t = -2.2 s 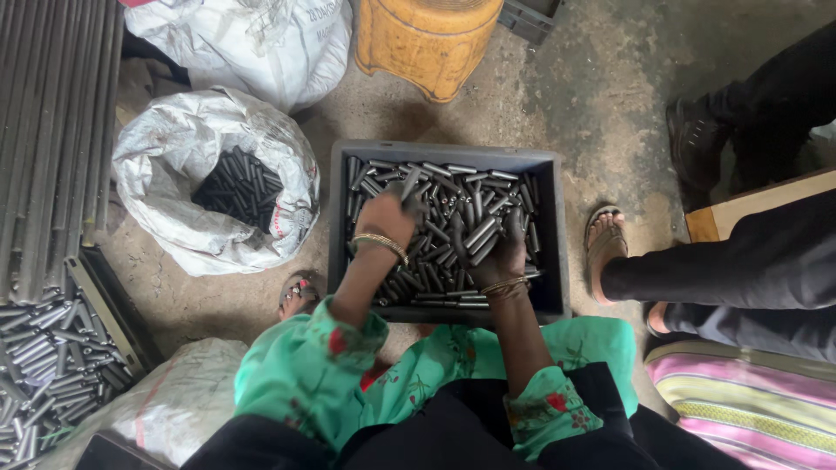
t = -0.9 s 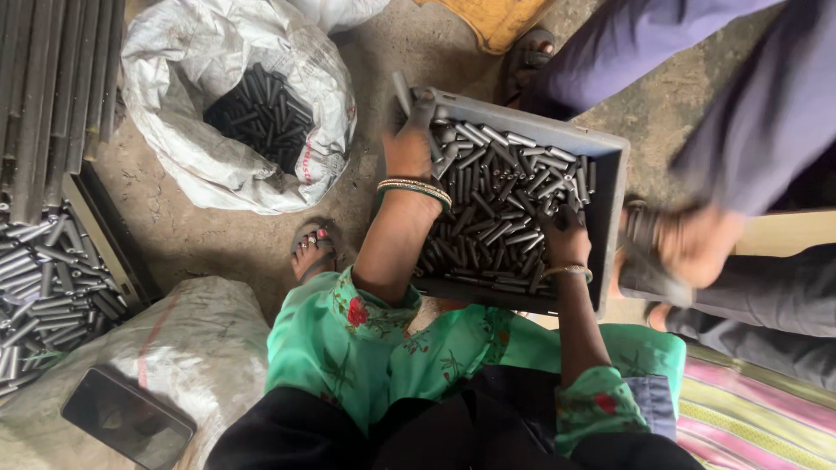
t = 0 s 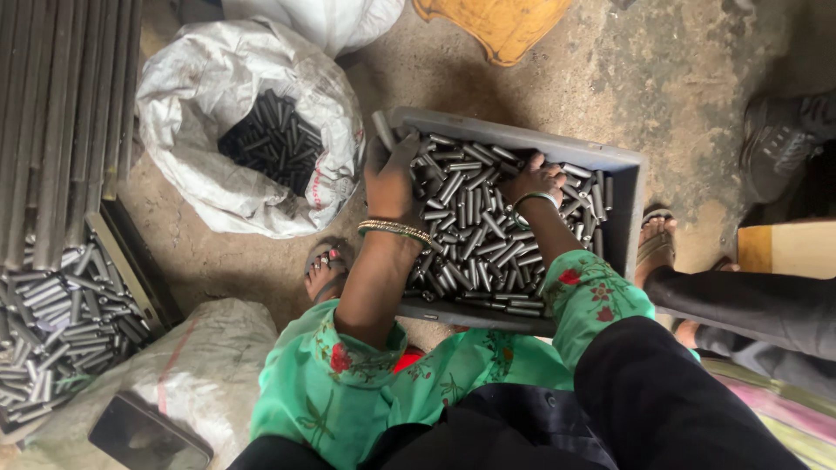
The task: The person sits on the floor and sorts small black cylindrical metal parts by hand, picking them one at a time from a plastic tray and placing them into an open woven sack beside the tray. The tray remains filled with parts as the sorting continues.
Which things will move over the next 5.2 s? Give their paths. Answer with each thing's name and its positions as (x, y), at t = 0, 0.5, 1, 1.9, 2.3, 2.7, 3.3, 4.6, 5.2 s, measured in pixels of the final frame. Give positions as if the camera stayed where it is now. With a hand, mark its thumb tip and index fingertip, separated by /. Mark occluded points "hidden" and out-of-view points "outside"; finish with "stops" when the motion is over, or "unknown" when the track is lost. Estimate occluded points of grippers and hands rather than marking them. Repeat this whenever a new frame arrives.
small metal cylinder: (385, 131) (429, 116) (425, 120) (459, 111) (527, 151) (367, 69) hidden hidden hidden
handful of metal cylinders: hidden hidden (548, 238) (512, 238) (510, 211) hidden hidden hidden hidden
left hand: (413, 137)/(408, 129) (455, 124)/(449, 121) (447, 131)/(444, 128) (475, 126)/(476, 109) (522, 161)/(519, 147) (381, 77)/(369, 70) (474, 213)/(486, 200) (448, 282)/(450, 274) (453, 232)/(449, 233)
right hand: (498, 182)/(546, 150) (514, 208)/(526, 186) (547, 250)/(560, 207) (528, 220)/(516, 211) (544, 185)/(496, 180) (411, 76)/(370, 73) (509, 244)/(540, 199) (487, 224)/(499, 204) (574, 204)/(540, 190)

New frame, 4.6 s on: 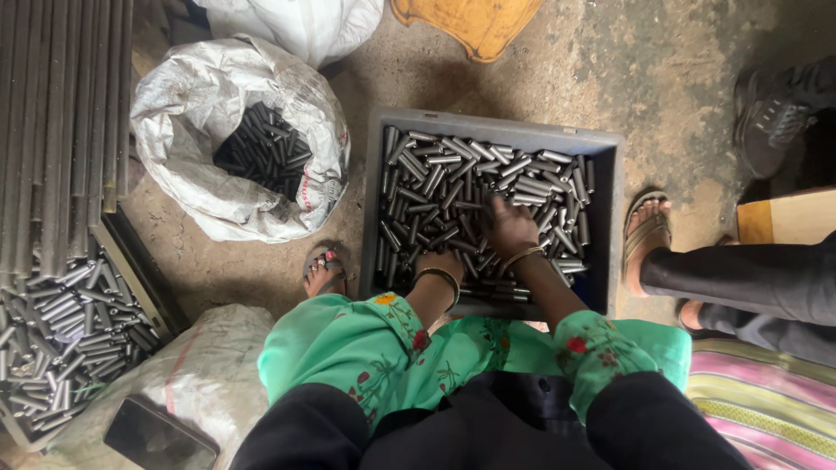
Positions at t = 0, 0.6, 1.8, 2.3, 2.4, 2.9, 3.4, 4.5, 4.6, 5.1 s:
handful of metal cylinders: hidden hidden hidden hidden hidden hidden (511, 229) (365, 144) (334, 142) (303, 160)
left hand: (447, 280)/(449, 271) (448, 230)/(445, 231) (480, 204)/(477, 163) (437, 247)/(432, 200) (435, 245)/(431, 196) (446, 249)/(451, 213) (455, 212)/(436, 213) (305, 94)/(321, 97) (272, 98)/(288, 97) (271, 102)/(282, 97)
right hand: (482, 219)/(492, 199) (562, 192)/(527, 182) (521, 240)/(540, 201) (444, 266)/(456, 202) (435, 263)/(455, 201) (458, 261)/(476, 240) (543, 210)/(529, 199) (407, 93)/(379, 128) (334, 133)/(324, 111) (523, 206)/(550, 195)

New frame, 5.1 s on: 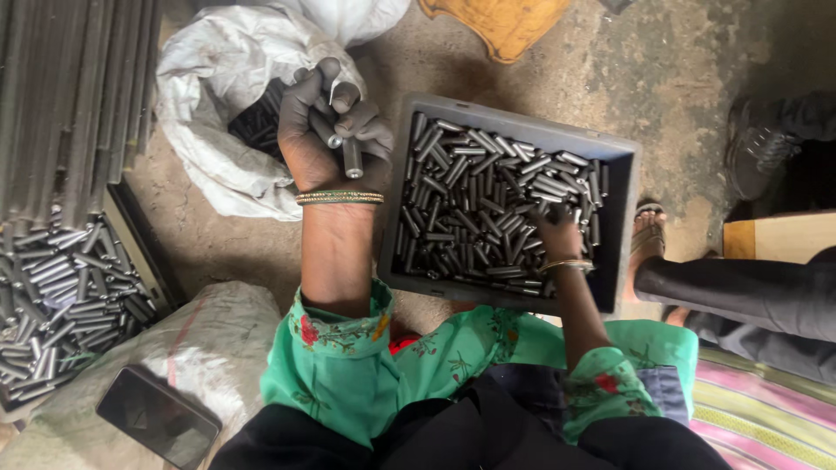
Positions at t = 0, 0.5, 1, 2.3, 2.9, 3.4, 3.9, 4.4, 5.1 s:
handful of metal cylinders: (337, 137) (327, 142) (351, 146) (418, 110) hidden hidden hidden hidden hidden
left hand: (312, 74)/(325, 70) (307, 87)/(318, 82) (333, 84)/(344, 81) (440, 106)/(440, 98) (248, 62)/(242, 51) (469, 161)/(463, 142) (445, 235)/(441, 233) (433, 255)/(434, 240) (474, 202)/(460, 187)
right hand: (526, 208)/(551, 201) (472, 233)/(479, 212) (473, 166)/(498, 178) (482, 131)/(429, 127) (397, 79)/(408, 64) (465, 198)/(516, 179) (460, 210)/(482, 177) (446, 213)/(482, 183) (545, 198)/(509, 187)

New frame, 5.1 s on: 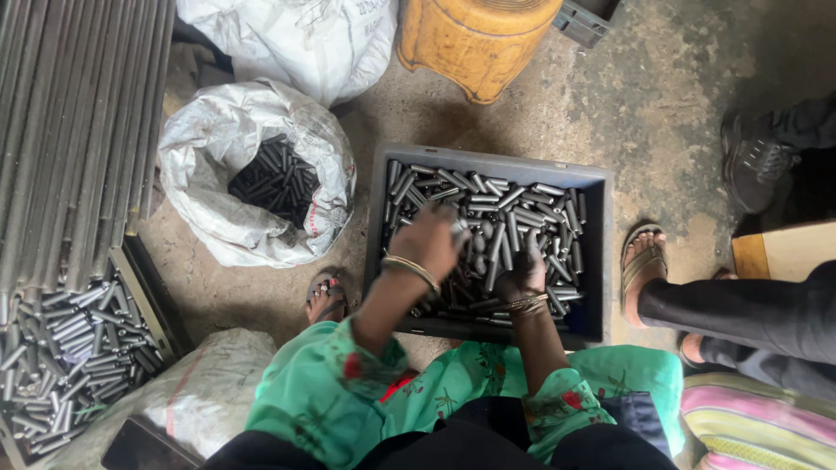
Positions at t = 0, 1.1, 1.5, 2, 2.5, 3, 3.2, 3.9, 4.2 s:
handful of metal cylinders: (503, 247) (439, 152) hidden hidden hidden hidden hidden hidden hidden
handful of metal cylinders: hidden hidden hidden hidden hidden (521, 256) (508, 250) (423, 163) (371, 169)
left hand: (462, 238)/(449, 223) (425, 142)/(413, 123) (496, 245)/(474, 234) (436, 280)/(435, 269) (437, 278)/(437, 268) (450, 268)/(443, 267) (457, 233)/(442, 239) (430, 163)/(427, 155) (395, 166)/(385, 163)
right hand: (535, 228)/(500, 219) (468, 161)/(462, 155) (500, 293)/(535, 242) (439, 273)/(457, 232) (457, 283)/(464, 261) (555, 235)/(520, 228) (550, 230)/(504, 221) (431, 161)/(393, 162) (434, 232)/(446, 208)

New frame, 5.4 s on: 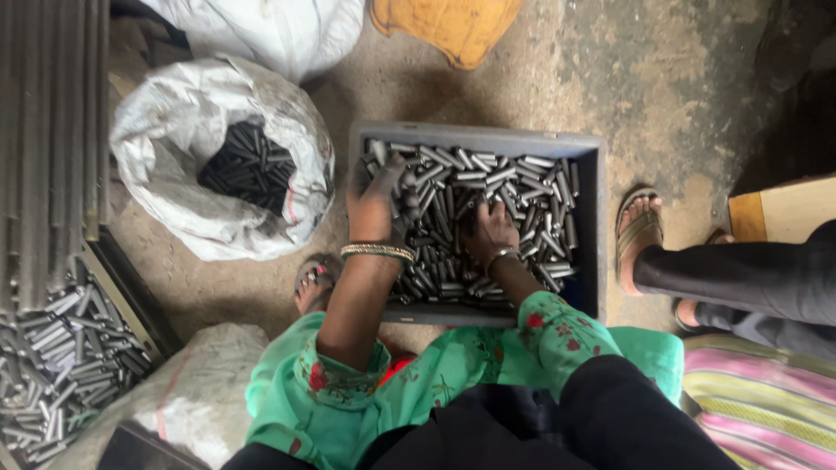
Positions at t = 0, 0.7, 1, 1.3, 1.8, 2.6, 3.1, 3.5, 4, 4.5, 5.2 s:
handful of metal cylinders: (383, 163) (406, 160) (407, 160) (451, 185) (382, 144) hidden hidden hidden hidden hidden hidden
handful of metal cylinders: hidden (502, 232) (497, 225) (472, 230) hidden hidden hidden hidden hidden hidden hidden
left hand: (398, 159)/(393, 156) (421, 153)/(417, 148) (421, 161)/(417, 155) (456, 188)/(453, 175) (389, 139)/(383, 118) (446, 229)/(437, 210) (409, 249)/(405, 237) (419, 252)/(417, 244) (451, 227)/(437, 226) (442, 198)/(423, 156) (369, 105)/(346, 77)
right hand: (460, 232)/(484, 208) (531, 204)/(521, 195) (541, 194)/(510, 183) (532, 187)/(478, 181) (389, 121)/(361, 126) (450, 254)/(481, 211) (444, 289)/(430, 247) (462, 232)/(472, 222) (538, 197)/(497, 196) (422, 163)/(399, 138) (373, 313)/(363, 288)

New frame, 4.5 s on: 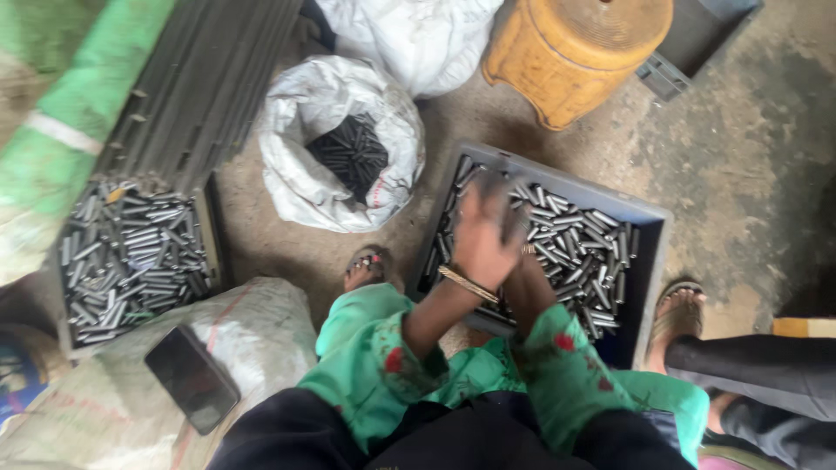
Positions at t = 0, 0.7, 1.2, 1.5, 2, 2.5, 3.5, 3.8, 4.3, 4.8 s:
left hand: (521, 227)/(516, 186) (472, 136)/(461, 109) (461, 27)/(445, 39) (532, 20)/(508, 6) (498, 66)/(482, 63) (633, 226)/(624, 189) outside/(712, 467) outside outside outside
right hand: (501, 196)/(486, 171) (444, 298)/(437, 277) (472, 377)/(476, 367) (461, 392)/(455, 368) (431, 396)/(433, 386) (654, 206)/(625, 198) (822, 122)/outside outside (544, 232)/(537, 217) outside

